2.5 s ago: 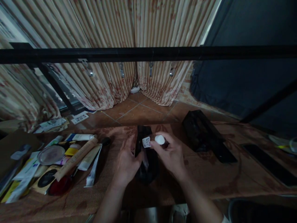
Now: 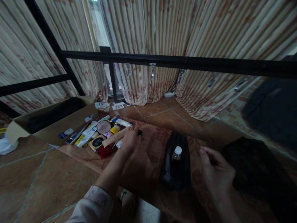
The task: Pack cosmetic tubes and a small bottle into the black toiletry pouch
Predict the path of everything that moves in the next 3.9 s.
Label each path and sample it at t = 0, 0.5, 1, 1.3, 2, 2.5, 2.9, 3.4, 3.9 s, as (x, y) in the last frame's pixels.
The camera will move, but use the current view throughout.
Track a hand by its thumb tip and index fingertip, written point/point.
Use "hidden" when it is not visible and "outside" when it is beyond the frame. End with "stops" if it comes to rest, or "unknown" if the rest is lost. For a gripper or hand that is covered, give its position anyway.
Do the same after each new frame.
small round black and gold compact: (140, 133) (140, 133) (140, 133) (140, 132) (151, 129) (159, 133) (161, 134) (167, 136) (166, 137)
left hand: (139, 136)/(141, 128) (119, 132)/(114, 127) unknown
right hand: (202, 150)/(200, 149) (205, 149)/(201, 148) (204, 150)/(200, 148) (201, 149)/(198, 148) (203, 150)/(199, 148) (198, 151)/(195, 150) (193, 150)/(190, 149) stops

